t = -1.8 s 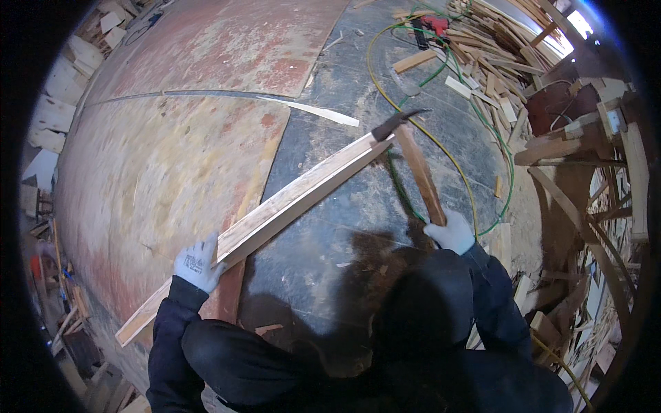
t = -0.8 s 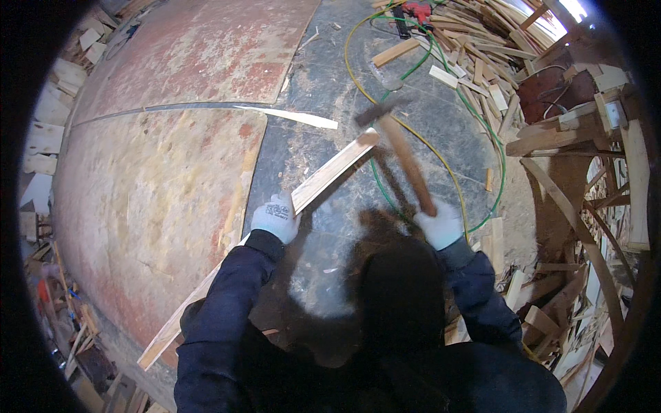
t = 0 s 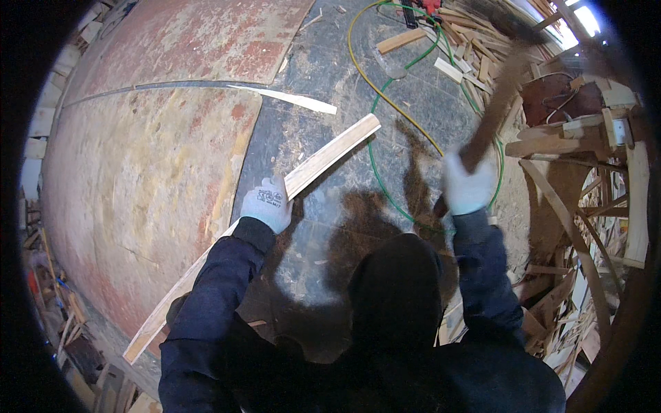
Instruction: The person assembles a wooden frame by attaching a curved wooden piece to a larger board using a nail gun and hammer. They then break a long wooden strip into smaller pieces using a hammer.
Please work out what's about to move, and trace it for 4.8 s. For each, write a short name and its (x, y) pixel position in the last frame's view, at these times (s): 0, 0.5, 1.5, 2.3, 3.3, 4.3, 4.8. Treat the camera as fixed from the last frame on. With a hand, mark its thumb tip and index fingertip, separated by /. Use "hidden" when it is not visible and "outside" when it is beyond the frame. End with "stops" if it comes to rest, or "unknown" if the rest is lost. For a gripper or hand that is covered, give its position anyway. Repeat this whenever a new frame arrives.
curved wooden frame panel: (260, 209) (256, 206) (235, 231) (240, 225) (247, 228) (264, 221) (256, 221)
claw hammer with wooden handle: (498, 103) (529, 92) (380, 146) (357, 111) (383, 77) (411, 131) (383, 139)
left hand: (289, 201)/(275, 186) (285, 194)/(272, 180) (241, 243)/(224, 212) (254, 223)/(245, 204) (264, 229)/(253, 206) (279, 222)/(269, 197) (254, 225)/(246, 196)
right hand: (441, 161)/(448, 157) (470, 140)/(471, 141) (401, 200)/(413, 188) (401, 192)/(401, 175) (416, 179)/(419, 165) (427, 188)/(439, 177) (405, 203)/(413, 193)

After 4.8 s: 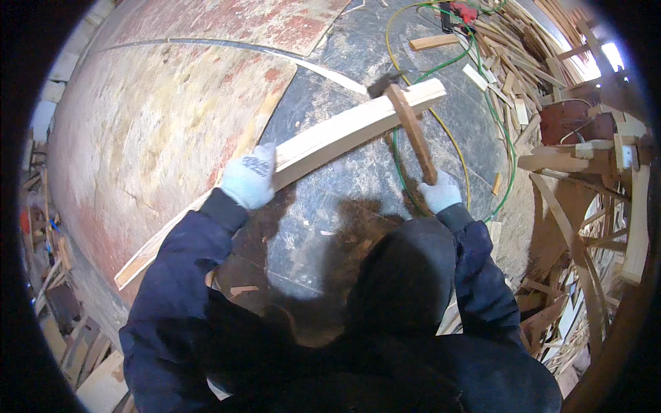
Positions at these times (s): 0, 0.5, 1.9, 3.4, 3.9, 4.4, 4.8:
curved wooden frame panel: (275, 173) (250, 158) (257, 154) (236, 170) (241, 165) (271, 189) (282, 179)
claw hammer with wooden handle: (408, 122) (359, 129) (485, 58) (490, 82) (397, 170) (392, 216) (392, 207)
left hand: (271, 177)/(269, 147) (284, 157)/(278, 121) (302, 143)/(295, 125) (270, 163)/(258, 149) (272, 161)/(260, 143) (248, 171)/(237, 157) (268, 186)/(265, 162)
right hand: (421, 186)/(429, 178) (381, 182)/(387, 169) (465, 127)/(469, 122) (418, 134)/(423, 123) (412, 242)/(416, 238) (423, 311)/(427, 309) (411, 313)/(415, 310)

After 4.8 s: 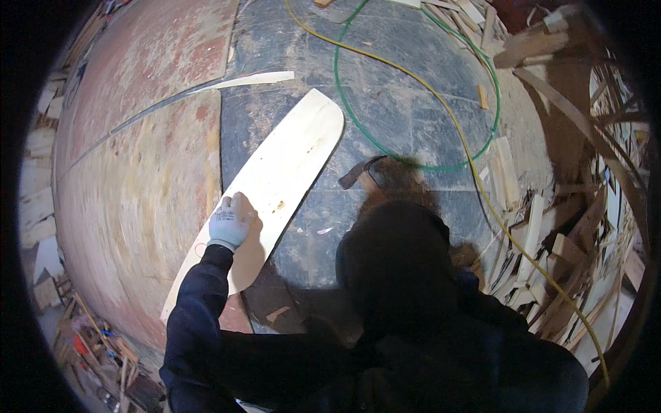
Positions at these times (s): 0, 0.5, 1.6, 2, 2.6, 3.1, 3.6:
curved wooden frame panel: (258, 201) (261, 203) (240, 193) (234, 184) (226, 191) (228, 190) (233, 187)
left hand: (248, 215)/(236, 194) (291, 216)/(275, 183) (256, 198)/(241, 166) (236, 185)/(238, 170) (240, 194)/(224, 161) (236, 197)/(220, 172) (239, 200)/(222, 173)
right hand: (449, 269)/(453, 264) (414, 237)/(417, 230) (278, 192)/(265, 187) (272, 190)/(260, 179) (297, 143)/(297, 122) (373, 193)/(375, 172) (389, 223)/(398, 209)

